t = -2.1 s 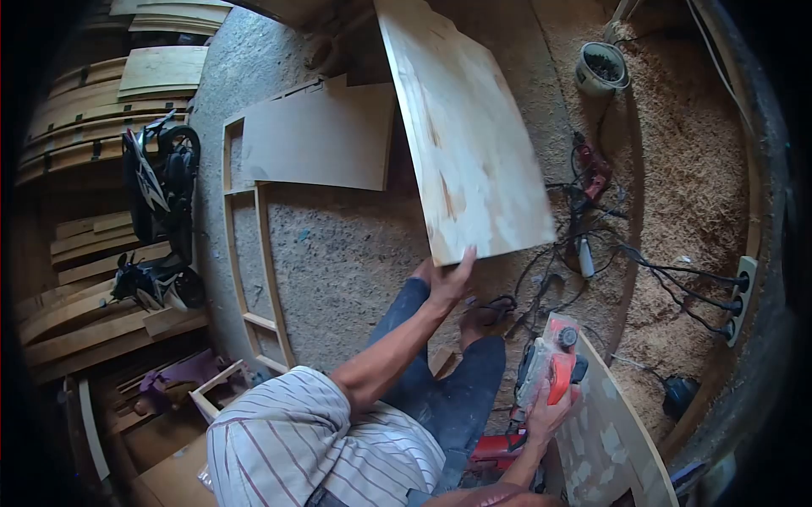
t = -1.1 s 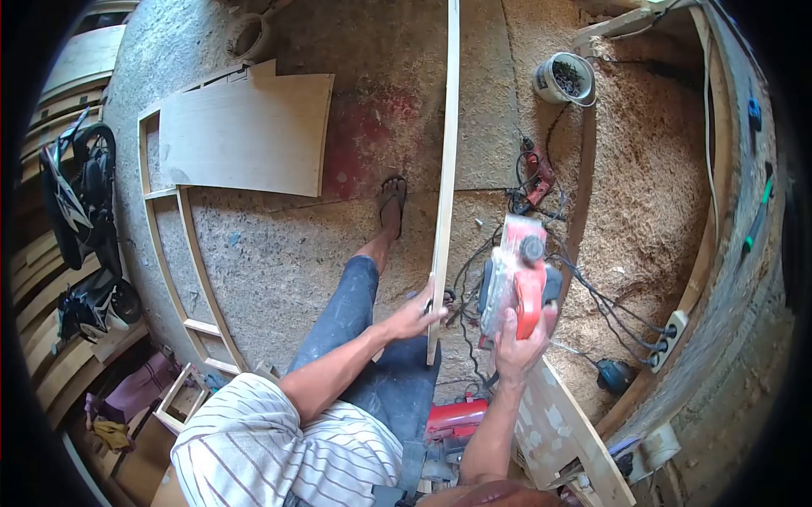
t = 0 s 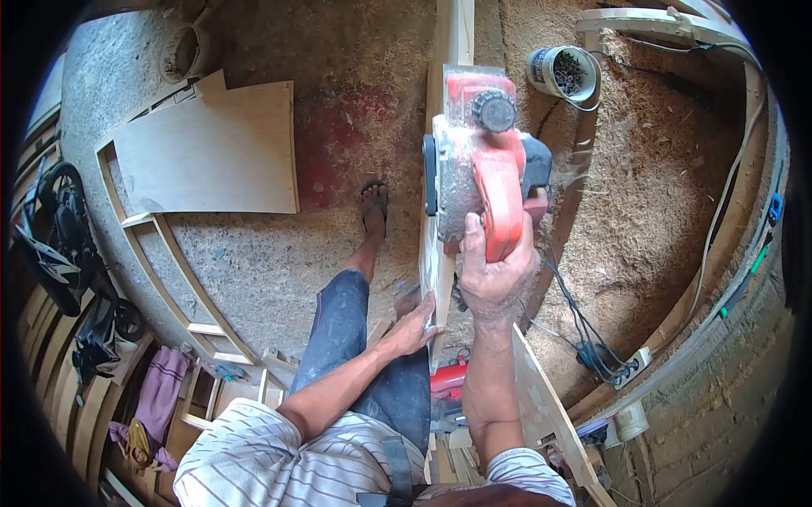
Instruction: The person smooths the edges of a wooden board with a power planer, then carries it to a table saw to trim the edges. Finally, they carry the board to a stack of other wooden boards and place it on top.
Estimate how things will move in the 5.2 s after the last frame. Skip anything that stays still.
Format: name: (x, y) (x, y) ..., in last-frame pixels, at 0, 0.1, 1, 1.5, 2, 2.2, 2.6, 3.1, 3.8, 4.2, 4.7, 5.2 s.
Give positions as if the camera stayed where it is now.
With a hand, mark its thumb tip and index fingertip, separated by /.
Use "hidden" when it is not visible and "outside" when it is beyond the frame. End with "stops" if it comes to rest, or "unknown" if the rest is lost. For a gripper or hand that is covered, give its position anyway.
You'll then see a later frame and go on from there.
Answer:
wooden board with putty patches: (434, 215) (433, 212) (447, 149) (445, 175) (435, 240) (433, 258) (432, 212) (449, 353) (519, 376) (518, 377) (515, 382) (519, 384)
red and grey power planer: (485, 162) (483, 142) outside outside (488, 193) (487, 239) (505, 375) (496, 402) (481, 391) stops
left hand: (439, 330)/(432, 293) (439, 330)/(433, 293) (440, 330)/(433, 293) (438, 329)/(432, 293) (442, 326)/(438, 291) (441, 328)/(438, 294) (443, 362)/(429, 337) (424, 385)/(421, 374) (483, 411)/(483, 379) (424, 433)/(479, 379) (419, 440)/(473, 381) (424, 432)/(483, 390)
right hand: (468, 221)/(492, 211) (468, 200)/(492, 191) outside outside (471, 220)/(493, 216) (469, 279)/(489, 270) (491, 406)/(503, 398) (488, 420)/(497, 412) (476, 411)/(491, 401) (481, 412)/(497, 404) (484, 412)/(503, 405) (480, 412)/(494, 403)

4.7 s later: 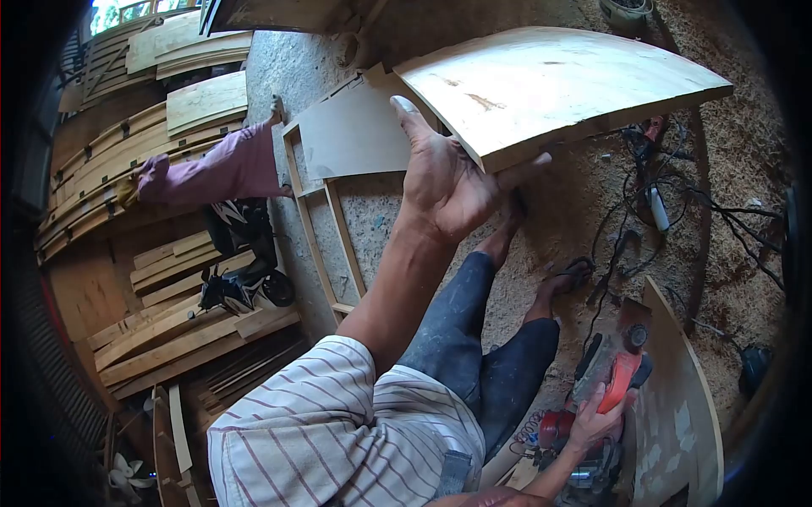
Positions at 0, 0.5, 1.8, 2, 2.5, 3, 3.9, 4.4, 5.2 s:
wooden board with putty patches: (552, 82) (557, 82) hidden hidden hidden hidden hidden hidden outside

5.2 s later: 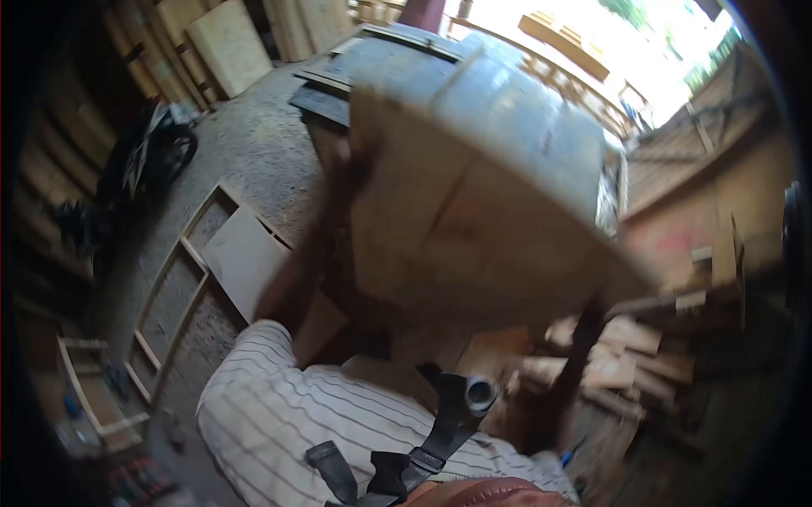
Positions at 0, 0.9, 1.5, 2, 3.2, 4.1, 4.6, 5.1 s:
wooden board with putty patches: (463, 228) (428, 301) (415, 275) (424, 256) (439, 226) (446, 212) (452, 199) (465, 183)
left hand: (352, 136)/(348, 135) (333, 289)/(318, 290) (323, 261)/(307, 259) (323, 273)/(314, 277) (337, 244)/(325, 252) (349, 224)/(333, 235) (361, 209)/(344, 220) (374, 193)/(356, 199)
right hand: (595, 299)/(606, 289) (511, 357)/(498, 362) (483, 340)/(480, 335) (480, 340)/(475, 342) (491, 314)/(486, 320) (502, 292)/(497, 299) (509, 277)/(504, 285) (517, 255)/(512, 266)

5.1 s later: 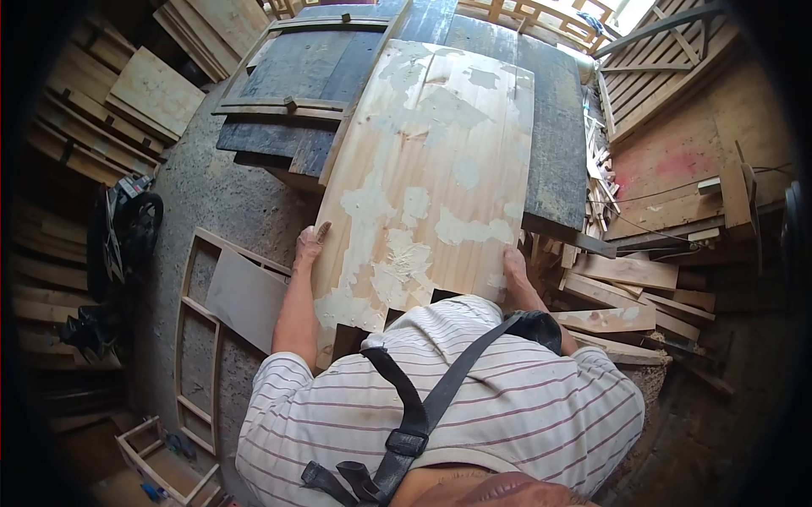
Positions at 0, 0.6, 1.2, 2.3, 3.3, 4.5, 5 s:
wooden board with putty patches: (429, 177) (436, 151) (422, 164) (445, 105) (451, 72) (450, 46) (461, 26)
narrow wooden offcut strip: hidden hidden hidden hidden (524, 77) (555, 35) (641, 76)
left hand: (332, 225)/(318, 233) (403, 277)/(416, 235) (401, 272)/(420, 228) (421, 194)/(439, 155) (438, 124)/(453, 93) (455, 84)/(464, 72) (458, 68)/(468, 57)
right hand: (507, 242)/(505, 250) (510, 208)/(507, 220) (516, 252)/(524, 235) (523, 195)/(528, 178) (529, 130)/(532, 119) (583, 59)/(588, 58) (702, 124)/(702, 132)

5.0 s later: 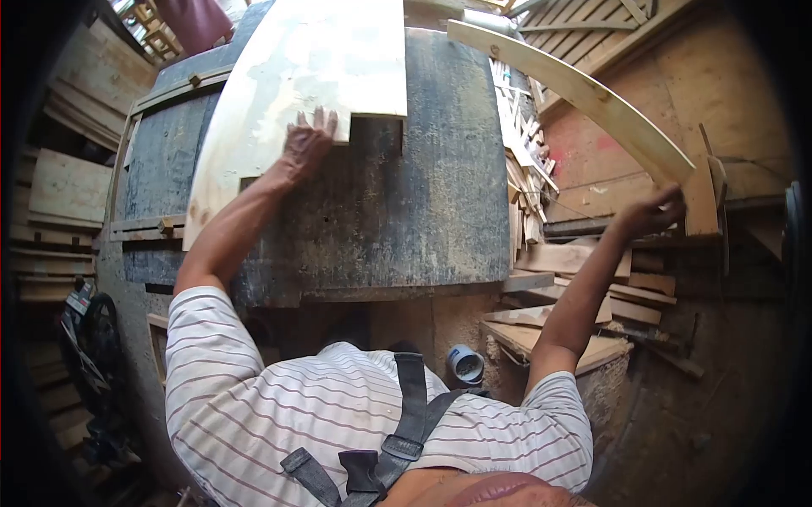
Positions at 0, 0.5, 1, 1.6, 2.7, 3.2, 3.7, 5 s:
wooden board with putty patches: (311, 70) (306, 98) (232, 216) (242, 403) (167, 482) hidden hidden (40, 219)
narrow wooden offcut strip: (584, 91) (670, 310) (611, 331) (550, 471) hidden hidden hidden hidden
left hand: (318, 133)/(329, 110) (258, 217)/(278, 169) (256, 399)/(240, 378) outside unknown

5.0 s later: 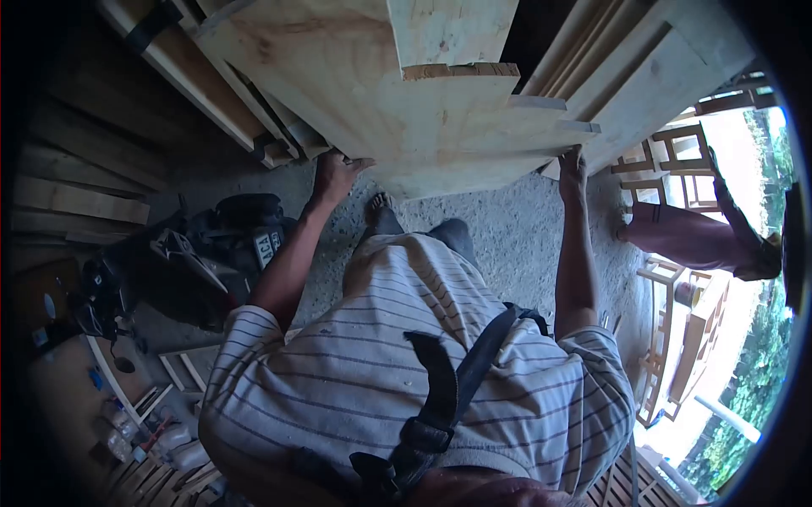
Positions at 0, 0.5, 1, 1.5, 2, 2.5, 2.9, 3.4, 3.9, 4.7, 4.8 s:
wooden board with putty patches: (406, 108) (420, 55) (440, 44) (440, 44) (440, 44) (440, 44) (440, 44) (440, 44) (440, 44) hidden hidden
left hand: (375, 162)/(367, 151) (392, 82)/(383, 79) (409, 45)/(402, 45) outside (542, 384)/(559, 368) outside outside outside (319, 464)/(324, 458) (306, 506)/(305, 499) outside
right hand: (580, 146)/(568, 136) (529, 71)/(516, 73) (524, 75)/(521, 76) (465, 334)/(448, 335) (302, 423)/(301, 405) (278, 448)/(285, 428) (310, 440)/(308, 431) (307, 449)/(308, 438) (241, 471)/(246, 466) outside outside

